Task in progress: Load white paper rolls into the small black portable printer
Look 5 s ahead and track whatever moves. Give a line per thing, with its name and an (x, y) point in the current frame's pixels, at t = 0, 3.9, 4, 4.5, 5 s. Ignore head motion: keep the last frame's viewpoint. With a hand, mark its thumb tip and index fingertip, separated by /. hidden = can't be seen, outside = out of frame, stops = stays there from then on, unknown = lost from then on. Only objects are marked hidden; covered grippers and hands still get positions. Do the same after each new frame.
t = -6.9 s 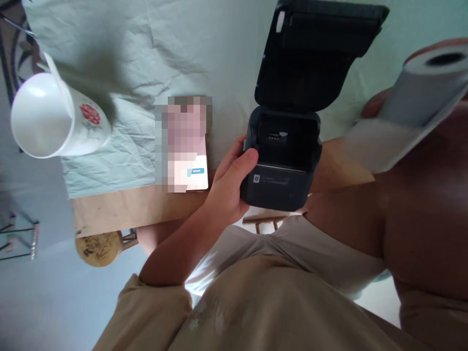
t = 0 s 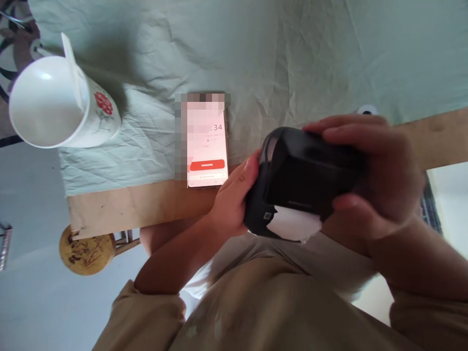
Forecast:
small black portable printer: (301, 183) (309, 160) (311, 161) (308, 160) (314, 160)
white paper roll with wide core: (294, 223) (456, 80) stops
white paper roll with narrow core: (367, 111) (321, 156) (315, 152) (296, 168) (296, 174)
left hand: (262, 149)/(283, 155) (301, 143)/(289, 135) (307, 144)/(289, 135) (313, 171)/(283, 136) (314, 184)/(277, 127)

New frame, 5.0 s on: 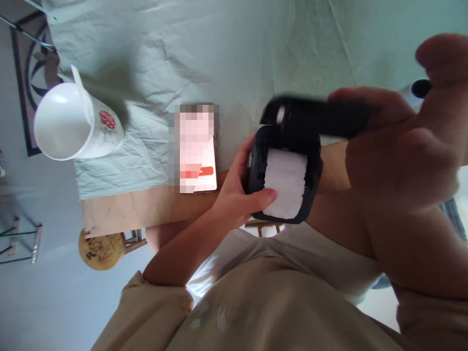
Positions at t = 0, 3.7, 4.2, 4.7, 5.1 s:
white paper roll with wide core: (415, 93) (404, 98) (437, 80) (360, 122) (296, 158)
white paper roll with narrow core: (285, 179) (340, 119) stops
left hand: (285, 193)/(260, 136) (264, 154)/(269, 148) (269, 154)/(271, 146) (272, 155)/(269, 147) (276, 160)/(271, 148)
right hand: (383, 144)/(412, 58) (364, 112)/(394, 84) (405, 99)/(461, 37) unknown

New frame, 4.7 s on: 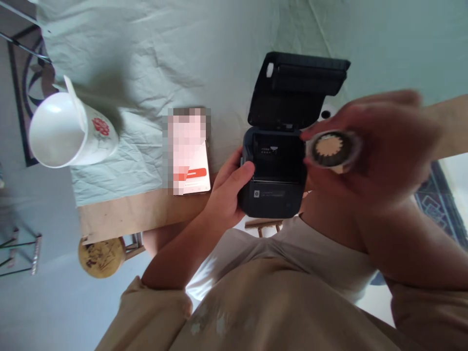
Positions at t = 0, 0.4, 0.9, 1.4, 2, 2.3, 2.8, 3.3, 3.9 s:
white paper roll with wide core: (345, 118) (282, 156) (277, 172) (277, 203) (277, 206) (278, 205) (271, 207) (285, 174) (290, 178)
left hand: (257, 154)/(258, 146) (261, 159)/(260, 148) (274, 188)/(258, 151) (269, 194)/(256, 145) (236, 148)/(259, 144) (241, 145)/(254, 143) (235, 151)/(245, 164) (267, 169)/(268, 149) (274, 174)/(271, 150)

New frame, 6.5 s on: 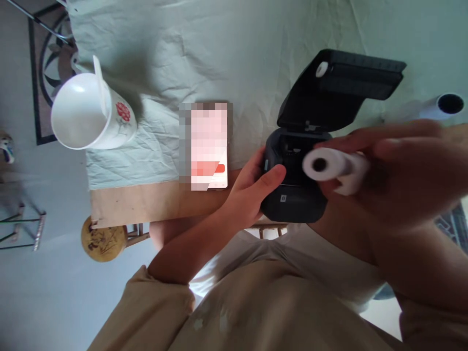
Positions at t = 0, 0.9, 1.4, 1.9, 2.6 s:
small black portable printer: (295, 175) (303, 177) (306, 180) (298, 174) (312, 167)
white paper roll with narrow core: hidden (309, 183) (309, 214) (309, 201) (320, 212)
left hand: (291, 161)/(287, 150) (303, 198)/(277, 137) (299, 197)/(281, 139) (287, 165)/(281, 149) (302, 159)/(305, 140)

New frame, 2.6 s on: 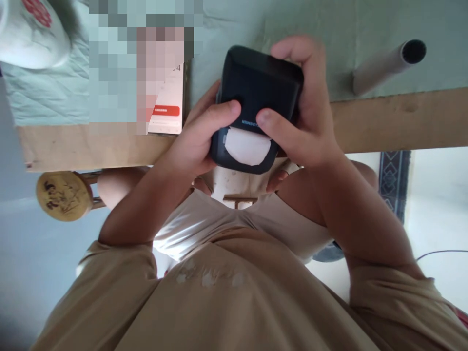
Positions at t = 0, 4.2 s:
small black portable printer: (256, 107) (244, 91)
white paper roll with wide core: (389, 66) (431, 27)
left hand: (242, 90)/(258, 79) (218, 62)/(240, 62)
right hand: (258, 113)/(265, 64) (330, 45)/(374, 8)

